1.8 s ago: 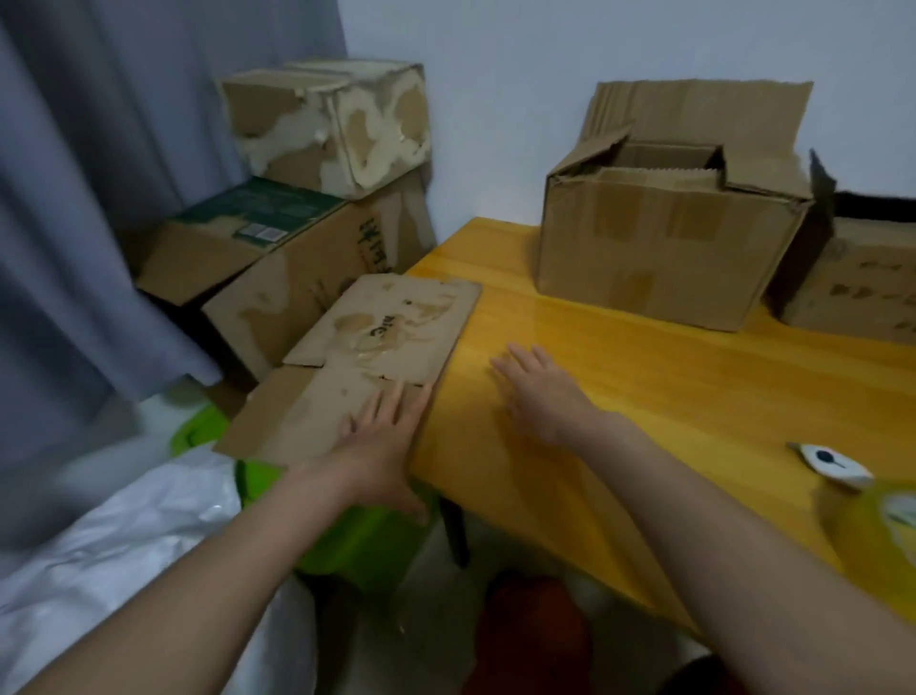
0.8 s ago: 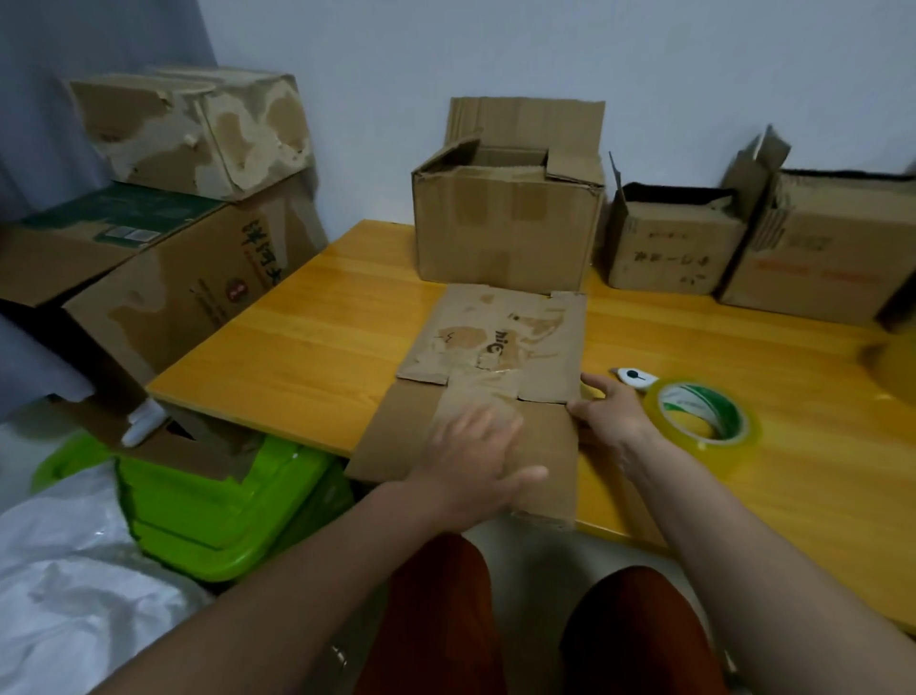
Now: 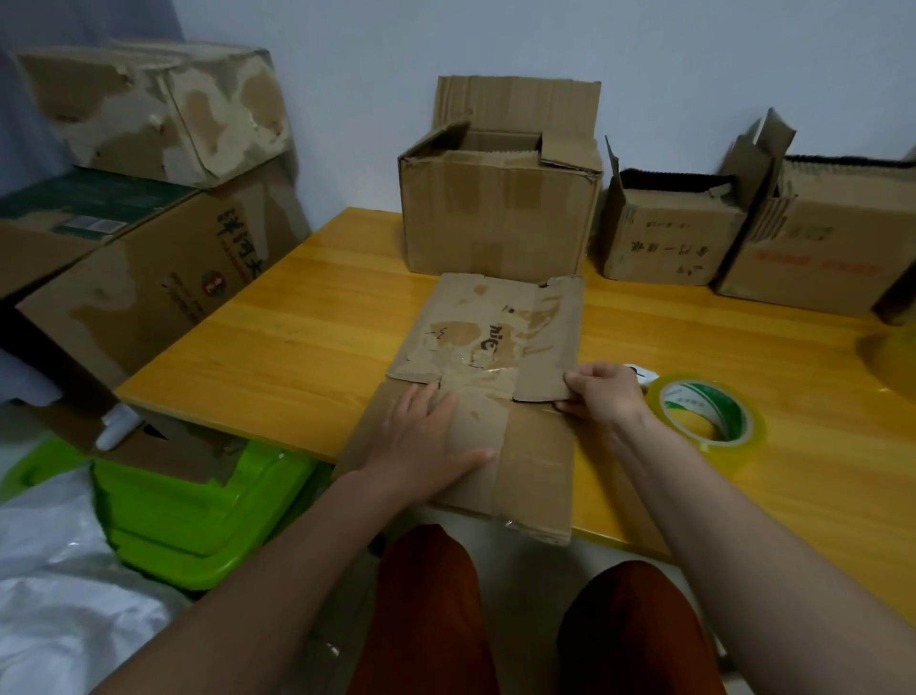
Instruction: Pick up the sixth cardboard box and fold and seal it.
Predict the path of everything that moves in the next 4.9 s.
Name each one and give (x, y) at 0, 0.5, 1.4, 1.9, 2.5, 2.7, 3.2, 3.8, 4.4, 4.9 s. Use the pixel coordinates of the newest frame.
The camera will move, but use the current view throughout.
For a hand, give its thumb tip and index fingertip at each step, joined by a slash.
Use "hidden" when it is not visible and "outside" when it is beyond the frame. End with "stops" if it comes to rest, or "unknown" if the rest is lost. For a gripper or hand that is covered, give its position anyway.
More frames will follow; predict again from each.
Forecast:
small worn cardboard box with black lettering: (479, 394) (470, 383) (481, 329) (494, 330) (526, 339) (511, 327) (467, 318) (533, 348) (504, 364) (506, 369)
left hand: (492, 447)/(453, 383) (544, 381)/(501, 325) (412, 244)/(406, 265) (364, 286)/(302, 303) (455, 342)/(467, 313) (424, 315)/(439, 291) (366, 318)/(399, 279) (455, 372)/(463, 306) (437, 391)/(434, 322) (440, 343)/(440, 328)
right hand: (568, 376)/(568, 378) (551, 347)/(559, 346) (582, 311)/(574, 318) (636, 247)/(632, 261) (669, 245)/(656, 244) (641, 251)/(631, 250) (578, 249)/(574, 242) (647, 249)/(643, 243) (610, 304)/(614, 295) (573, 357)/(560, 387)

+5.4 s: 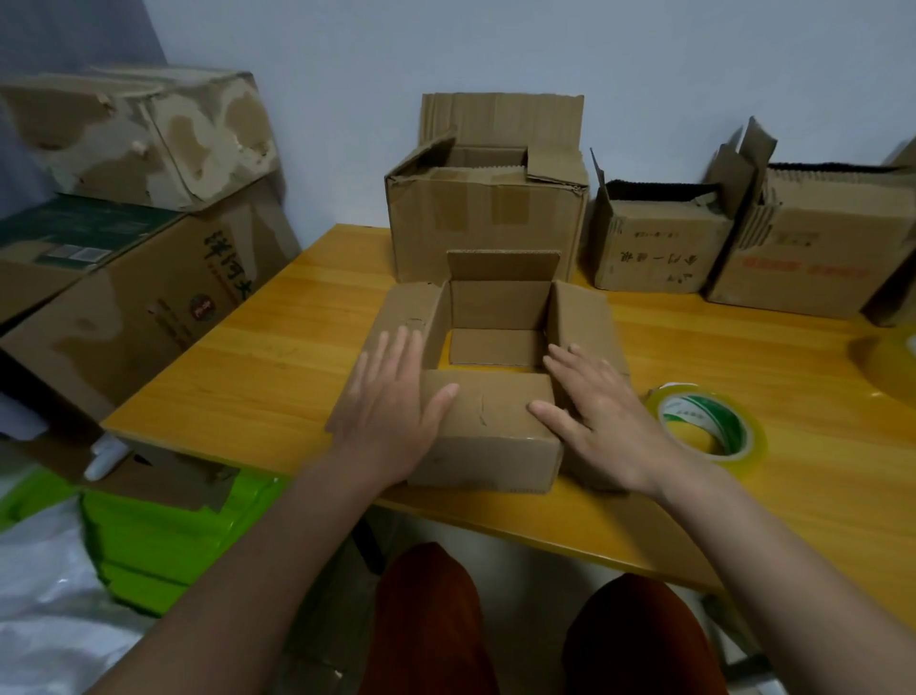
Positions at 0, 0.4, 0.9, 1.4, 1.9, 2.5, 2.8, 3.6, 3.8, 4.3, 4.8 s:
small worn cardboard box with black lettering: (490, 380) (495, 380) (490, 383) (494, 384) (505, 381) (493, 379) (473, 380) (495, 411) (504, 407) (533, 399) (533, 404)
yellowish tape roll with green and white core: (703, 433) (703, 433) (703, 433) (703, 433) (703, 433) (703, 433) (703, 433) (703, 433) (703, 433) (703, 433) (739, 430)
left hand: (455, 378)/(416, 324) (515, 436)/(493, 354) (510, 428)/(479, 354) (463, 408)/(368, 310) (506, 413)/(472, 338) (502, 421)/(469, 354) (511, 481)/(475, 382) (605, 433)/(528, 354) (605, 420)/(541, 344) (633, 413)/(592, 337) (628, 400)/(592, 334)
right hand: (532, 403)/(536, 355) (532, 374)/(539, 297) (492, 351)/(513, 305) (495, 359)/(512, 315) (542, 337)/(567, 274) (533, 377)/(542, 334) (535, 378)/(521, 336) (599, 336)/(584, 314) (610, 334)/(590, 310) (642, 331)/(634, 309) (689, 464)/(696, 424)

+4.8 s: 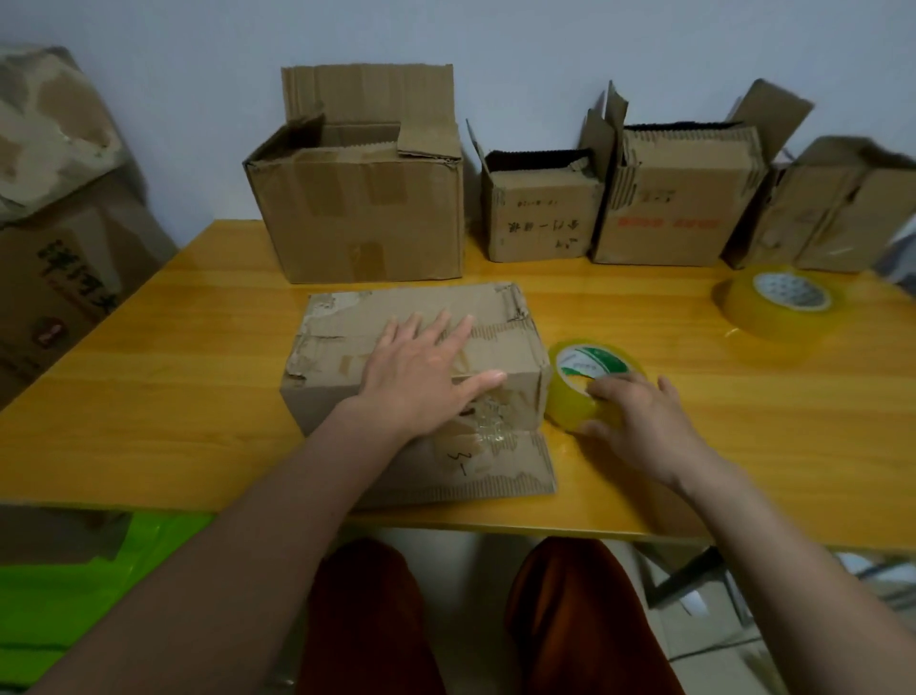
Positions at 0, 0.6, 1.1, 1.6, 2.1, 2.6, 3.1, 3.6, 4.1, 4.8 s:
yellowish tape roll with green and white core: (594, 384) (456, 275) (427, 277) (434, 279) (426, 275) (425, 275) (423, 276) (424, 277) (436, 272) (427, 278)
left hand: (502, 370)/(473, 308) (469, 347)/(433, 265) (437, 306)/(438, 328) (424, 293)/(432, 300) (407, 290)/(411, 295) (405, 306)/(406, 288) (422, 312)/(401, 278) (414, 320)/(393, 277) (417, 326)/(425, 309) (409, 301)/(410, 302)
right hand: (575, 421)/(580, 381) (456, 309)/(473, 275) (435, 306)/(452, 275) (439, 314)/(454, 281) (432, 300)/(448, 262) (431, 302)/(450, 260) (432, 303)/(449, 262) (430, 303)/(442, 261) (438, 302)/(448, 262) (445, 329)/(447, 267)

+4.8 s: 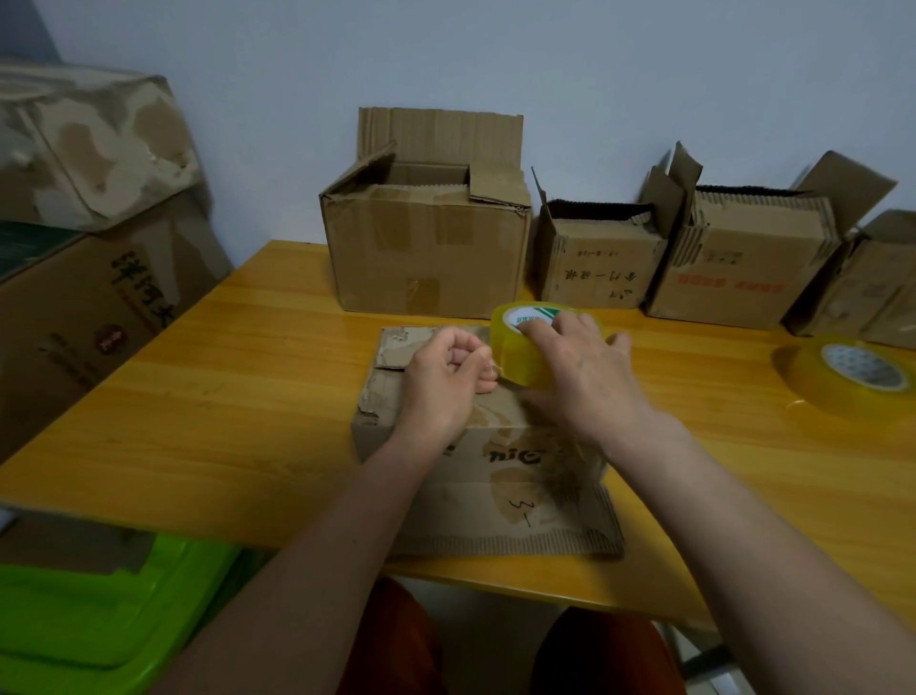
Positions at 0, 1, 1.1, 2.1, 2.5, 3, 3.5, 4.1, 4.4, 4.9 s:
small worn cardboard box with black lettering: (484, 434) (484, 434) (484, 434) (484, 434) (484, 434) (484, 442) (486, 439) (500, 442) stops
yellowish tape roll with green and white core: (535, 344) (526, 318) (529, 319) (482, 316) (470, 320) (451, 332) (455, 332) (518, 331) stops
left hand: (481, 349)/(485, 352) (453, 328)/(457, 339) (451, 329)/(455, 340) (337, 328)/(351, 356) (322, 342)/(339, 365) (349, 372)/(342, 406) (382, 361)/(375, 327) (440, 406)/(391, 346) (436, 395)/(407, 339) (474, 454)/(410, 341)
right hand: (515, 381)/(522, 319) (532, 325)/(550, 293) (546, 331)/(540, 315) (499, 322)/(513, 291) (488, 317)/(490, 309) (461, 331)/(468, 318) (462, 343)/(473, 324) (535, 322)/(537, 297) (524, 342)/(540, 321) (520, 350)/(532, 325)

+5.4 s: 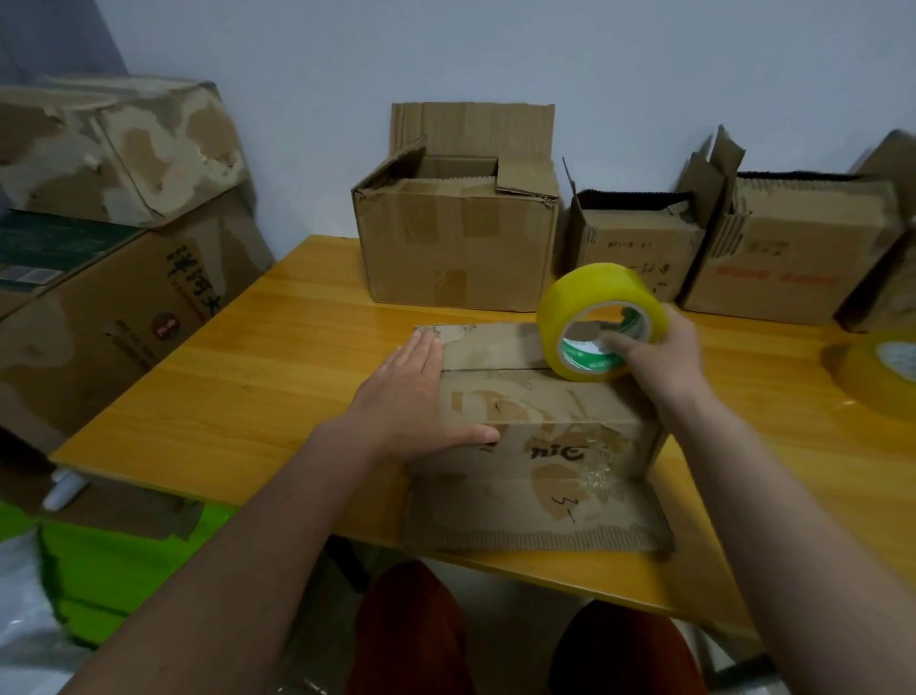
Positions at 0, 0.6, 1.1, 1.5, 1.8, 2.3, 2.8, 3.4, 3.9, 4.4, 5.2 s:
small worn cardboard box with black lettering: (534, 430) (543, 420) (546, 418) (523, 422) (456, 423) (446, 374) (441, 362) (445, 359) (429, 368) stops
yellowish tape roll with green and white core: (600, 321) (676, 311) (690, 355) (682, 373) (628, 405) (532, 455) (503, 480) (506, 478) (506, 478) (518, 495) (509, 498)
small white box cutter: (665, 405) (665, 405) (665, 405) (665, 405) (665, 405) (665, 405) (665, 405) (638, 405) (499, 369) (495, 373) (504, 370)
left hand: (498, 436)/(438, 330) (502, 433)/(440, 329) (503, 432)/(440, 328) (490, 434)/(436, 328) (611, 465)/(544, 354) (463, 418)/(509, 363) (461, 389)/(473, 354) (495, 404)/(472, 352) (431, 415)/(427, 401) (492, 475)/(489, 460) (492, 451)/(475, 424)
right hand: (604, 332)/(618, 314) (711, 308)/(705, 271) (727, 356)/(716, 318) (725, 373)/(712, 334) (651, 395)/(657, 368) (551, 457)/(546, 443) (501, 462)/(509, 467) (646, 408)/(651, 401) (494, 368)/(504, 384) (488, 374)/(503, 387) (500, 373)/(493, 367)

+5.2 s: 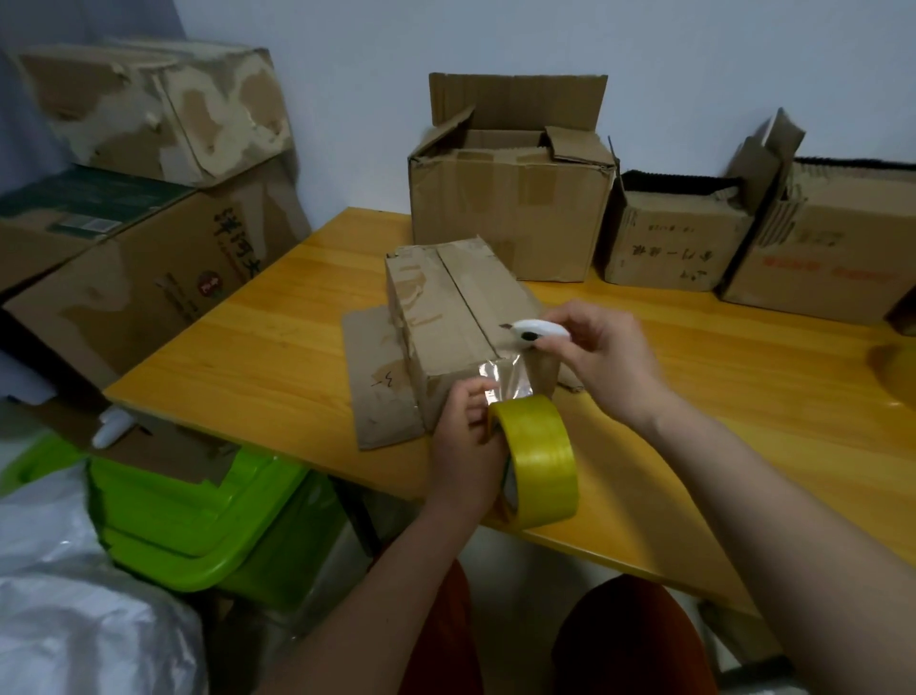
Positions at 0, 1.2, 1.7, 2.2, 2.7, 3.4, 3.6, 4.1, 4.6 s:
small worn cardboard box with black lettering: (458, 332) (458, 332) (461, 326) (464, 321) (466, 329) (475, 348) (473, 342) (468, 347) (459, 337)
yellowish tape roll with green and white core: (532, 461) (533, 460) (531, 465) (522, 452) (366, 389) (352, 336) stops
small white box cutter: (538, 332) (597, 401) stops
left hand: (518, 416)/(503, 388) (508, 420)/(522, 393) (499, 425)/(508, 401) (489, 385)/(494, 381) (344, 326)/(348, 304) (436, 314)/(367, 267) (442, 317)/(376, 264) stops
right hand: (532, 338)/(527, 330) (579, 359)/(578, 340) (498, 368)/(486, 322) (510, 377)/(491, 321) (500, 374)/(489, 329) (448, 375)/(461, 330) (448, 335)/(452, 306) (419, 257)/(434, 272) (452, 322)/(443, 294)

